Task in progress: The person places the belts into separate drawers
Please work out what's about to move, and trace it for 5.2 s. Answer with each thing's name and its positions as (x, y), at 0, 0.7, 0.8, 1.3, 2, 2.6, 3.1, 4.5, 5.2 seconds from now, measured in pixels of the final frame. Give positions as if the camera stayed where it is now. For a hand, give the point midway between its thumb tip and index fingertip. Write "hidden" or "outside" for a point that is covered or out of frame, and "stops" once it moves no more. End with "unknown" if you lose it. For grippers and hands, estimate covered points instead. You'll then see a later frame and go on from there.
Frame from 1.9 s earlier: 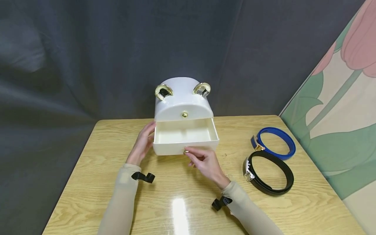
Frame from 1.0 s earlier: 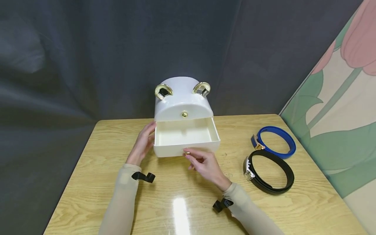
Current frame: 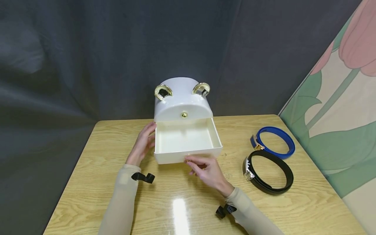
right hand: (191, 162) (191, 162) (191, 162) (195, 164) (223, 164) (248, 161) (252, 164) (251, 169) (253, 169)

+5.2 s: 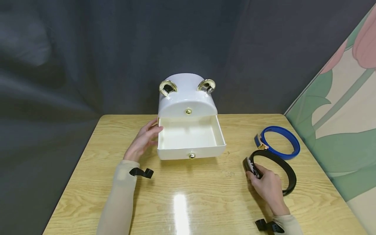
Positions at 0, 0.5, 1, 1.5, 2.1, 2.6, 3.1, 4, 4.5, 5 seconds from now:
coiled black belt: (270, 172) (271, 171) (271, 169) (272, 164) (272, 157) (264, 148) (248, 141) (234, 135) (224, 134) (213, 134)
right hand: (256, 168) (259, 168) (262, 168) (263, 165) (266, 162) (264, 156) (250, 153) (237, 150) (228, 150) (220, 150)

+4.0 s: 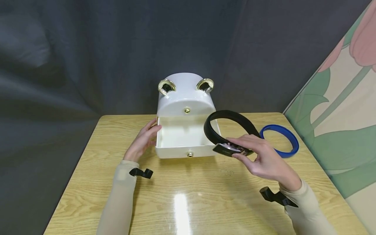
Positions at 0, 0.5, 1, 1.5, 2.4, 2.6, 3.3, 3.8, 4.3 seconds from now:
coiled black belt: (232, 134) (222, 132) (211, 133) (201, 135) (191, 131) (190, 130) (187, 131) stops
right hand: (235, 149) (226, 149) (218, 149) (208, 149) (197, 138) (196, 136) (191, 139) (190, 144) (189, 145)

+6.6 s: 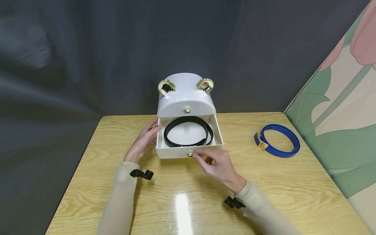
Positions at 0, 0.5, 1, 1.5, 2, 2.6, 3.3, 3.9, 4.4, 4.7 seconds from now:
white rectangular drawer with gold knob: (189, 140) (189, 140) (189, 140) (189, 139) (189, 138) (188, 136) (188, 134) (188, 132) stops
right hand: (198, 156) (193, 157) (193, 156) (193, 154) (193, 153) (192, 148) (192, 145) (191, 140) stops

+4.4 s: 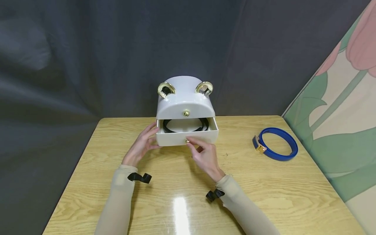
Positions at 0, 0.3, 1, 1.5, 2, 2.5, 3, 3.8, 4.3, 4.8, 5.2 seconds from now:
white rectangular drawer with gold knob: (187, 134) (187, 133) (187, 132) (187, 130) (186, 130) (186, 129) (186, 128) (186, 125) stops
right hand: (191, 142) (191, 141) (190, 139) (190, 137) (190, 135) (190, 133) (189, 131) (189, 127) (189, 126) (197, 127) (204, 131)

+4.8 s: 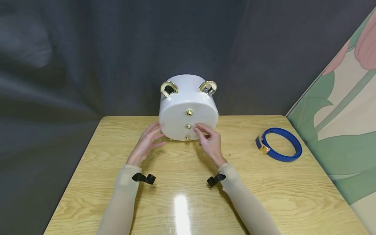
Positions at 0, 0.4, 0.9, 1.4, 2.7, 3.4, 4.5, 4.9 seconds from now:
right hand: (199, 127) (207, 131) (200, 136) (195, 137) (190, 138) (189, 137) (189, 142) (189, 144)

